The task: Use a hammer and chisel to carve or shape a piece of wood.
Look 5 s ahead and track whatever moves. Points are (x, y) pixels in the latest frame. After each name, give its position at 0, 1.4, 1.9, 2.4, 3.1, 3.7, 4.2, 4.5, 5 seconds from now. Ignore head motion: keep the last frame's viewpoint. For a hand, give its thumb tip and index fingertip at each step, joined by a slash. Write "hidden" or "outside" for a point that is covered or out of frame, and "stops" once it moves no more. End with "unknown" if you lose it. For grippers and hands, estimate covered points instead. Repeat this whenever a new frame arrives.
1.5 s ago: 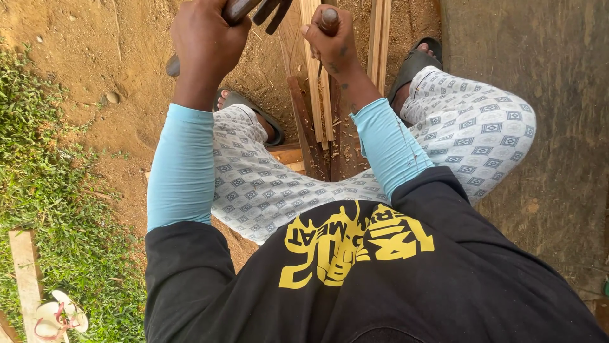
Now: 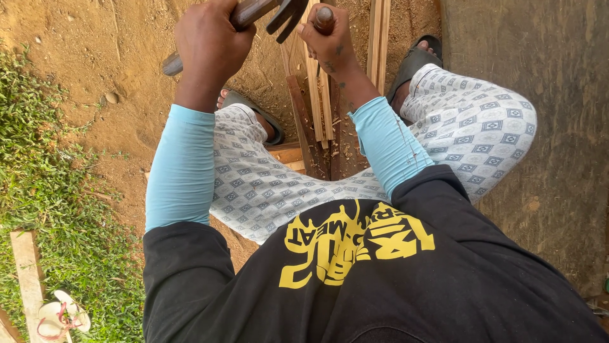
claw hammer with dark handle: (245, 13) (251, 7) (263, 18) (247, 23) (248, 22) (250, 24) (252, 26) stops
narrow chisel with reddish-brown handle: (322, 38) (317, 29) (314, 32) (327, 50) (325, 38) stops
left hand: (246, 23)/(243, 14) (260, 11)/(253, 10) (260, 11)/(255, 13) (248, 27)/(236, 29) (251, 27)/(240, 26) (254, 29)/(242, 28) (257, 31)/(244, 28) stops
right hand: (299, 24)/(310, 30) (295, 19)/(303, 30) (290, 20)/(299, 27) (307, 34)/(320, 37) (307, 21)/(314, 33) (302, 21)/(304, 31) (303, 21)/(302, 31) (304, 21)/(299, 24) (308, 20)/(308, 20)

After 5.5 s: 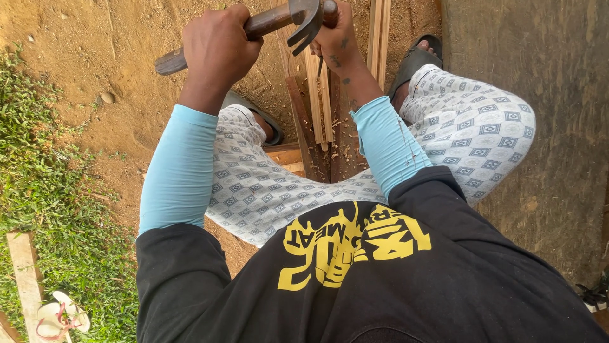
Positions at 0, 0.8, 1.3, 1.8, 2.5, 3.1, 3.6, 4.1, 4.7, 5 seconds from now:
claw hammer with dark handle: (253, 26) (251, 23) (246, 4) (261, 12) (233, 9) (240, 13) (241, 11) (244, 13) (248, 17) (252, 18)
narrow chisel with reddish-brown handle: (324, 36) (321, 35) (313, 25) (314, 28) (326, 38) (319, 41) (314, 30) (313, 31) (320, 46) (325, 44)
left hand: (257, 32)/(246, 29) (254, 29)/(244, 26) (255, 2)/(247, 2) (260, 5)/(255, 3) (238, 11)/(228, 6) (243, 20)/(235, 12) (249, 12)/(242, 12) unknown
right hand: (306, 17)/(303, 23) (302, 16)/(301, 18) (289, 19)/(303, 30) (289, 20)/(300, 28) (305, 22)/(317, 29) (296, 27)/(310, 38) (292, 23)/(301, 27) (290, 23)/(298, 27) (298, 58)/(309, 61) (304, 27)/(308, 34)

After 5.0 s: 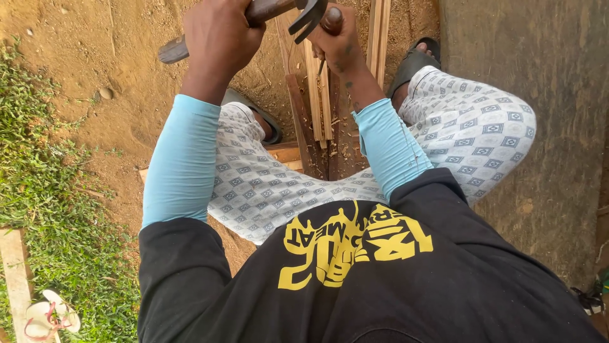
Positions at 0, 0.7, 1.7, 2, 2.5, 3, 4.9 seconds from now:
claw hammer with dark handle: (254, 12) (256, 17) (266, 12) (266, 9) (260, 9) (261, 9) hidden
narrow chisel with reddish-brown handle: (327, 40) (326, 38) (322, 31) (323, 31) (325, 34) (326, 34) (317, 16)
left hand: (255, 18)/(253, 7) (258, 22)/(254, 14) (267, 18)/(265, 6) (266, 14)/(262, 5) (263, 12)/(254, 11) (262, 14)/(255, 10) unknown
right hand: (307, 23)/(311, 30) (307, 20)/(305, 19) (298, 17)/(307, 24) (302, 14)/(310, 16) (310, 13)/(311, 20) (305, 15)/(308, 24) (295, 12)/(308, 21)

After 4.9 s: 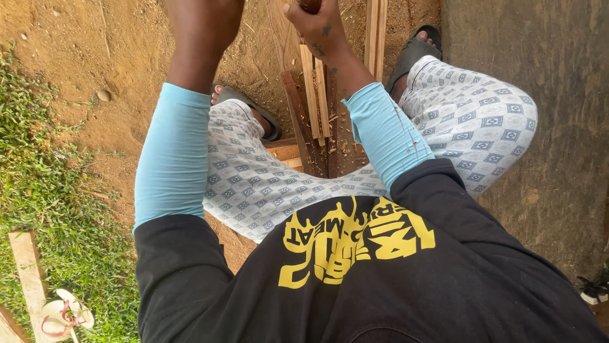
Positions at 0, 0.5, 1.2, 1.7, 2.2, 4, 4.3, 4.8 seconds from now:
claw hammer with dark handle: hidden hidden (258, 1) (245, 6) (246, 9) hidden (256, 11) (253, 15)
narrow chisel with reddish-brown handle: (310, 11) (309, 12) (312, 29) (319, 31) (317, 30) (314, 28) (324, 37) (323, 30)
right hand: (288, 8)/(301, 17) (286, 6)/(297, 17) (293, 20)/(304, 18) (303, 13)/(311, 22) (302, 10)/(302, 9) (293, 9)/(301, 21) (306, 16)/(310, 23) (308, 11)/(307, 17)

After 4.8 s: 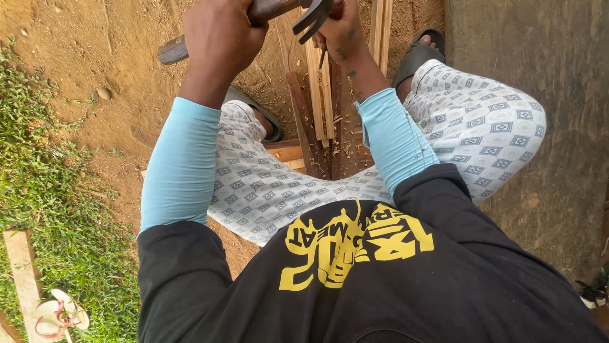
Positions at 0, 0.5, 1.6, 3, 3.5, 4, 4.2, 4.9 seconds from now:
claw hammer with dark handle: (256, 12) (255, 12) outside outside (220, 6) (202, 14) (198, 16) (195, 18)
narrow chisel with reddish-brown handle: (328, 30) (327, 29) (305, 2) (296, 33) stops
wide chisel with light wooden handle: hidden hidden hidden hidden hidden (332, 8) (325, 10) (318, 26)
left hand: (256, 17)/(252, 6) (256, 17)/(252, 4) outside (228, 0)/outside (228, 12)/(217, 3) (207, 18)/(199, 5) (205, 23)/(196, 16) (200, 27)/(194, 24)
right hand: (311, 9)/(310, 15) (310, 9)/(310, 22) outside unknown

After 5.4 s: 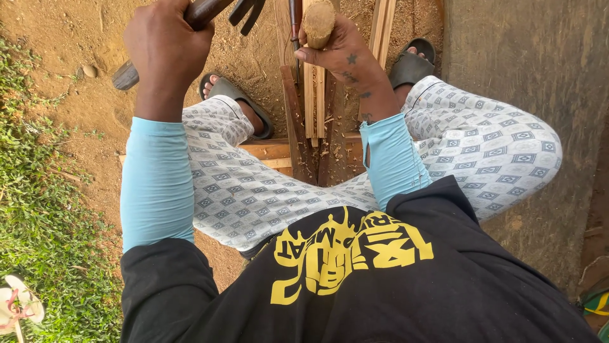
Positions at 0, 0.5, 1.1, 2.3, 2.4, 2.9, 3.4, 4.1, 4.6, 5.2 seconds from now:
claw hammer with dark handle: (198, 15) (200, 18) (204, 21) (207, 22) (207, 23) (212, 19) (216, 22) (220, 24) (222, 24) (226, 23)
wide chisel with light wooden handle: (317, 33) (316, 33) (315, 34) (315, 38) (318, 38) (317, 38) (347, 35) (382, 39) (382, 43) (382, 46)
left hand: (204, 20)/(198, 10) (209, 23)/(200, 18) (211, 28)/(200, 25) (214, 28)/(203, 26) (216, 27)/(204, 23) (219, 29)/(213, 18) (221, 28)/(216, 18) (227, 31)/(215, 24) (229, 31)/(216, 25) (233, 28)/(220, 29)
right hand: (301, 56)/(301, 32) (299, 55)/(299, 32) (299, 57)/(299, 33) (301, 61)/(300, 35) (303, 62)/(302, 39) (300, 58)/(303, 43) (328, 47)/(336, 33) (383, 40)/(389, 26) (387, 45)/(393, 31) (371, 53)/(377, 38)

